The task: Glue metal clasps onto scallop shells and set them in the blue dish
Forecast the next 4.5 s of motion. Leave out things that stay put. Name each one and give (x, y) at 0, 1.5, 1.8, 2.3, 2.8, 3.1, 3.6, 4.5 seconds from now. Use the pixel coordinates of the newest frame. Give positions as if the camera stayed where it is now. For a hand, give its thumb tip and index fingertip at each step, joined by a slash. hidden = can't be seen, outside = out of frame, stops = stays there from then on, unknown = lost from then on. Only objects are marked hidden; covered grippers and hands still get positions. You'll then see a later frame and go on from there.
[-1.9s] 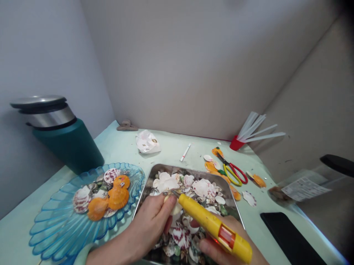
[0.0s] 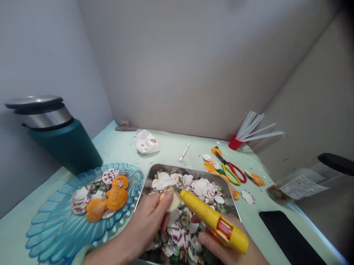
yellow hot glue gun: (213, 221) (210, 228) (211, 227) (213, 220) (212, 227) (213, 225) (214, 221) (210, 229)
right hand: (201, 233)/(196, 228) (201, 239)/(198, 241) (199, 238)/(197, 239) (200, 232)/(198, 226) (199, 238)/(195, 231) (200, 234)/(197, 227) (201, 235)/(198, 222) (199, 239)/(194, 235)

